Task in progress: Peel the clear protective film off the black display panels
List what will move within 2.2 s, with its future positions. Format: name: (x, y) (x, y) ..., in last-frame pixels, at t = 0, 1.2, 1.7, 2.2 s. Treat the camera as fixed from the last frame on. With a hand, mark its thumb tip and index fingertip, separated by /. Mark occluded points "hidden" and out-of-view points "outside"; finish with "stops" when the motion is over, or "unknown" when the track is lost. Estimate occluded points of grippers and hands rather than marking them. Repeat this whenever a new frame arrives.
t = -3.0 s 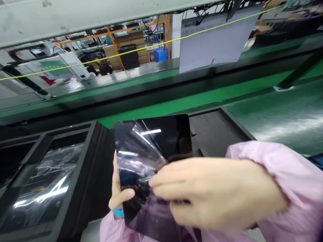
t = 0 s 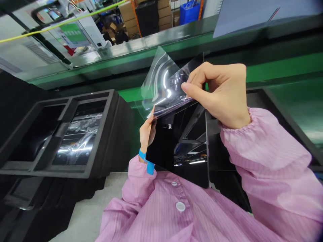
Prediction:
black display panel with clear film: (179, 128) (181, 127) (181, 145) (170, 151)
left hand: (154, 120)/(158, 112) (148, 127)/(138, 107) (152, 150)/(131, 115) (148, 135)/(138, 108)
right hand: (184, 87)/(199, 100) (200, 65)/(197, 66) unknown

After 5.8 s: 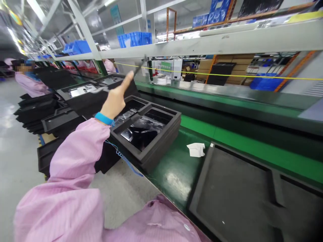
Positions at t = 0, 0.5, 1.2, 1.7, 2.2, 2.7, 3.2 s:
black display panel with clear film: (136, 71) (124, 109) (133, 114) stops
black display panel with clear film: hidden (227, 199) (227, 199) (227, 199) (223, 202) (275, 223) (259, 192)
empty black foam tray: hidden hidden (260, 138) (270, 136) stops
left hand: (120, 97)/(127, 74) (127, 114)/(133, 106) (133, 117)/(129, 111) unknown

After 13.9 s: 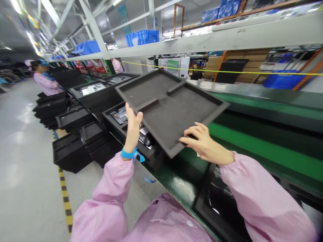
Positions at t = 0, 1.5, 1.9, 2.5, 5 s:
black display panel with clear film: (222, 202) (222, 202) (222, 202) (238, 191) (277, 185)
empty black foam tray: (169, 108) (146, 119) (142, 119) (144, 117) (144, 117)
stack of black foam trays: (144, 147) (147, 139) (141, 134) (148, 133) (148, 133)
left hand: (140, 114)/(127, 102) (101, 107)/(105, 107) (107, 103)/(115, 104) unknown

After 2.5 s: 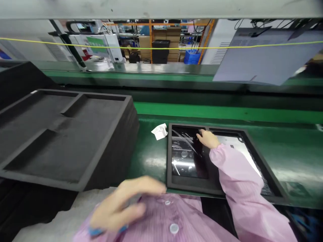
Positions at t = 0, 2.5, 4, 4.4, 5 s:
black display panel with clear film: (189, 153) (207, 148) (197, 143) (178, 154) (187, 153)
right hand: (192, 133)/(194, 132) (245, 113)/(232, 116) (237, 155)/(220, 141) (217, 200)/(193, 188) (220, 180)/(212, 181)

